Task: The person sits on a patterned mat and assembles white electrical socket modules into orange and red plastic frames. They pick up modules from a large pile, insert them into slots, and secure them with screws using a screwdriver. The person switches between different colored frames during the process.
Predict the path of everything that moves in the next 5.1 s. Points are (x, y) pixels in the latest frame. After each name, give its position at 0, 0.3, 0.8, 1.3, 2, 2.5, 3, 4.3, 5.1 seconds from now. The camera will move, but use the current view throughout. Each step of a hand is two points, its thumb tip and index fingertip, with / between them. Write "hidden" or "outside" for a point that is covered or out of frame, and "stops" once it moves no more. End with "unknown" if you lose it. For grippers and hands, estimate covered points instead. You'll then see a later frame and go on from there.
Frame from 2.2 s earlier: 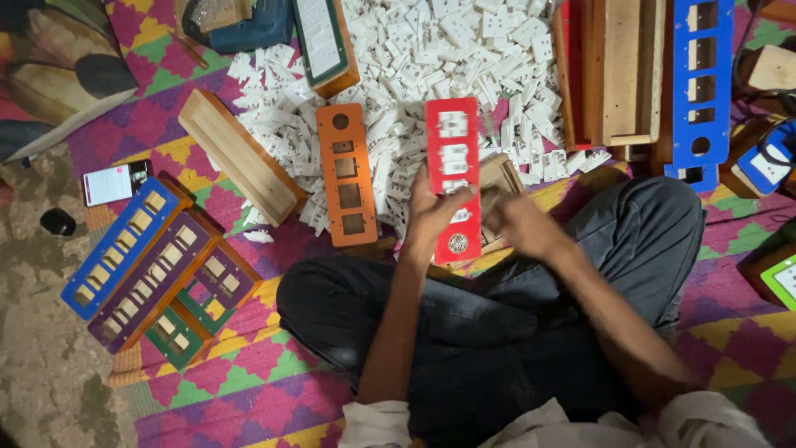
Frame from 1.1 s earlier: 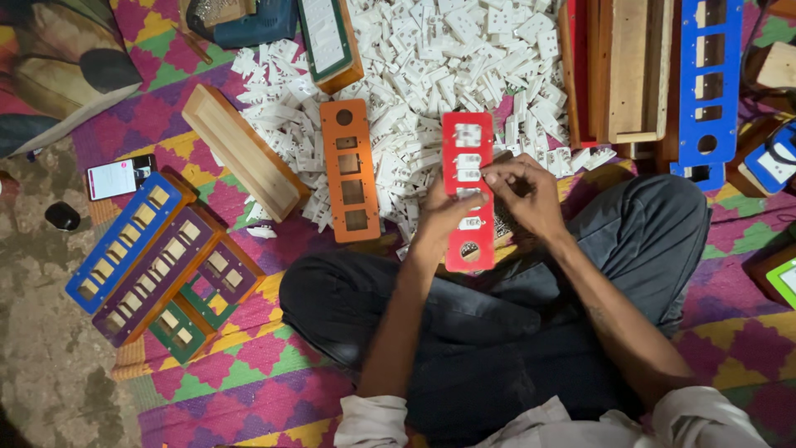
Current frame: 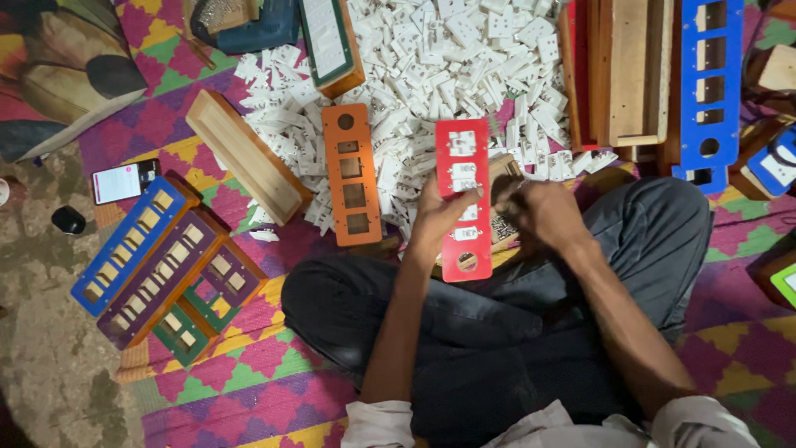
red switchboard plate with white modules: (464, 199) (484, 205) (453, 199) (450, 201) (466, 209) (461, 205) (477, 213) (480, 219) (457, 215)
left hand: (480, 189)/(472, 166) (495, 204)/(489, 174) (467, 191)/(458, 165) (462, 192)/(450, 167) (478, 201)/(473, 184) (473, 199)/(457, 168) (493, 192)/(479, 153) (493, 205)/(490, 172) (462, 188)/(450, 173)
right hand: (501, 206)/(503, 199) (505, 179)/(497, 172) (499, 206)/(492, 205) (488, 218)/(485, 210) (485, 192)/(499, 188) (486, 200)/(486, 182) (513, 209)/(512, 199) (516, 161)/(507, 154) (501, 195)/(499, 189)

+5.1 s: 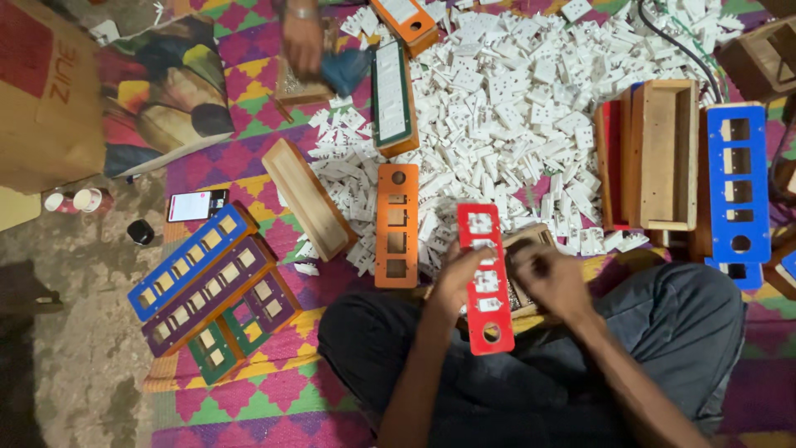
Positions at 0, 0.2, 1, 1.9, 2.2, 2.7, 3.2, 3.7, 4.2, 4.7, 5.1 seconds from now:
red switchboard plate with white modules: (485, 277) (504, 290) (503, 293) (498, 296) (497, 301) (495, 299) (499, 297) (493, 289) (497, 285) (489, 288) (491, 283)
left hand: (492, 253)/(482, 239) (512, 266)/(513, 242) (517, 269)/(516, 256) (507, 273)/(512, 261) (481, 276)/(509, 277) (504, 273)/(508, 259) (513, 278)/(515, 262) (501, 280)/(505, 260) (510, 270)/(514, 253) (496, 268)/(502, 251) (506, 262)/(501, 242)
right hand: (528, 265)/(526, 258) (531, 248)/(528, 241) (524, 247)/(528, 242) (522, 251)/(523, 240) (524, 253)/(525, 239) (522, 252)/(522, 242) (524, 250)/(526, 242) (523, 248)/(527, 238) (522, 249)/(523, 241) (521, 245)/(522, 234) (522, 242)/(518, 233)

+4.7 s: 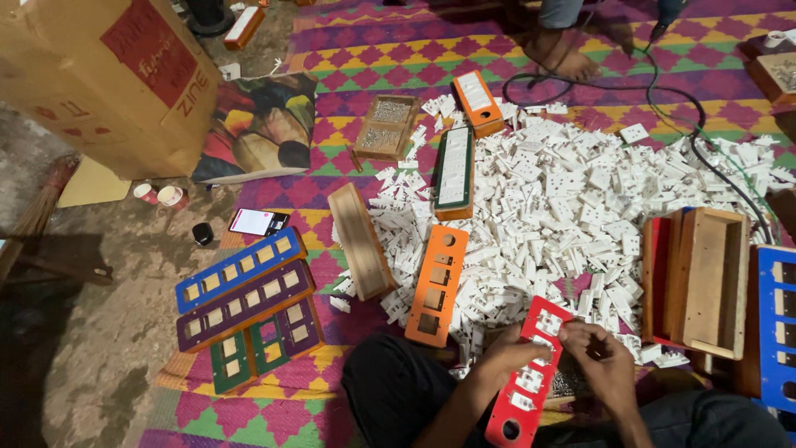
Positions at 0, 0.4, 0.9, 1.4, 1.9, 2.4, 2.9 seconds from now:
red switchboard plate with white modules: (530, 372) (528, 370) (535, 370) (539, 371) (536, 372) (540, 370) (539, 359)
left hand: (546, 351)/(552, 337) (549, 351)/(545, 330) (529, 344)/(551, 343) (557, 350)/(560, 334) (554, 354)/(555, 333) (529, 344)/(553, 344) (550, 332)/(543, 310)
right hand: (568, 338)/(569, 328) (566, 336)/(563, 326) (571, 332)/(570, 325) (567, 333)/(572, 328) (570, 334)/(573, 322) (574, 331)/(577, 322) (660, 284)/(658, 270)

